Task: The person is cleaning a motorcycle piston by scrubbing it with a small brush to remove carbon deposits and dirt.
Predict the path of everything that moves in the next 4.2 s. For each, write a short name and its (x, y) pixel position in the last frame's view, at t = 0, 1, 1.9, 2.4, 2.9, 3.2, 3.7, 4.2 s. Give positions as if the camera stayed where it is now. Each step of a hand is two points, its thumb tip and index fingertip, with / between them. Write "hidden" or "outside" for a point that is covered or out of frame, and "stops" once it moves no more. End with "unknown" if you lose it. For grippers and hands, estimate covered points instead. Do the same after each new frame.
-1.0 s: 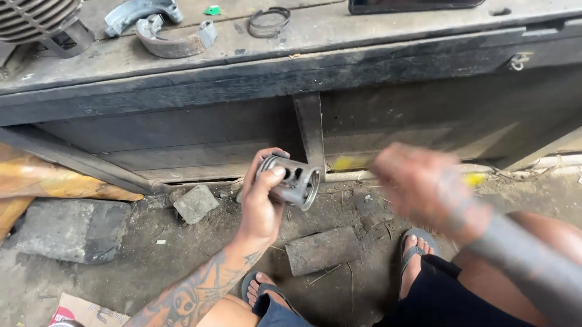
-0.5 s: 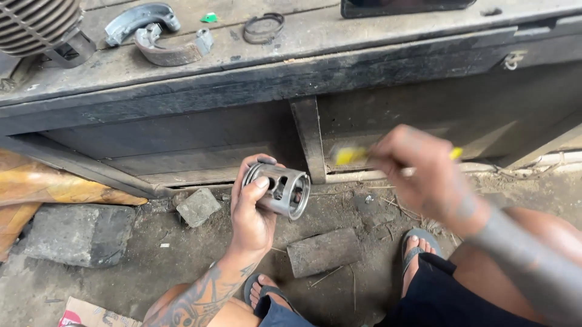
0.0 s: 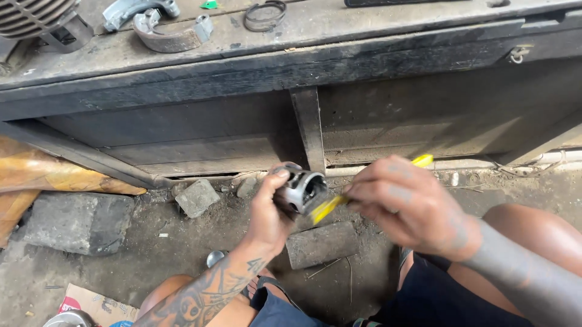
silver metal piston: (301, 192) (306, 191) (278, 196) (286, 201) (276, 199) (273, 199) (276, 205) (275, 208)
small yellow brush: (371, 188) (354, 183) (384, 163) (359, 174) (362, 189) (378, 167) (367, 185) (356, 200)
left hand: (283, 174)/(296, 171) (282, 173)/(301, 172) (254, 177)/(278, 170) (266, 181)/(281, 175) (248, 179)/(271, 170) (248, 178)/(275, 173) (251, 182)/(278, 177) (252, 186)/(276, 179)
right hand: (352, 202)/(350, 190) (336, 199)/(338, 192) (353, 174)/(351, 169) (341, 187)/(340, 181) (343, 203)/(339, 193) (355, 185)/(340, 189) (357, 189)/(342, 201) (338, 213)/(326, 212)

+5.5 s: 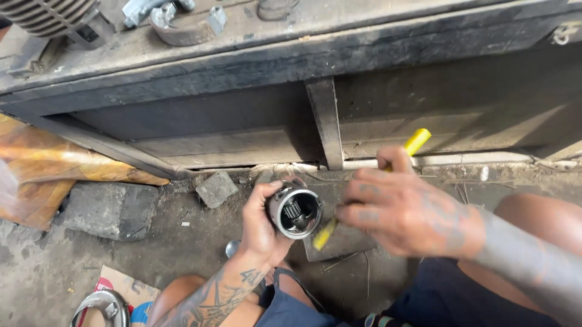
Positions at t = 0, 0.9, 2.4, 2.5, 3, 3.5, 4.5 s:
silver metal piston: (295, 210) (310, 217) (290, 200) (286, 197) (263, 188) (296, 197) (287, 185)
small yellow brush: (371, 189) (354, 187) (379, 176) (368, 202) (379, 195) (348, 210) (357, 187)
left hand: (273, 182)/(295, 182) (298, 191)/(317, 199) (278, 186)/(281, 179) (276, 186)/(279, 177) (245, 176)/(256, 158) (285, 184)/(286, 168) (276, 171)/(277, 164)
right hand: (370, 195)/(352, 204) (342, 200)/(330, 204) (351, 189)/(348, 193) (349, 205)/(347, 210) (367, 196)/(359, 206) (335, 212)/(333, 213) (330, 200)/(331, 195)

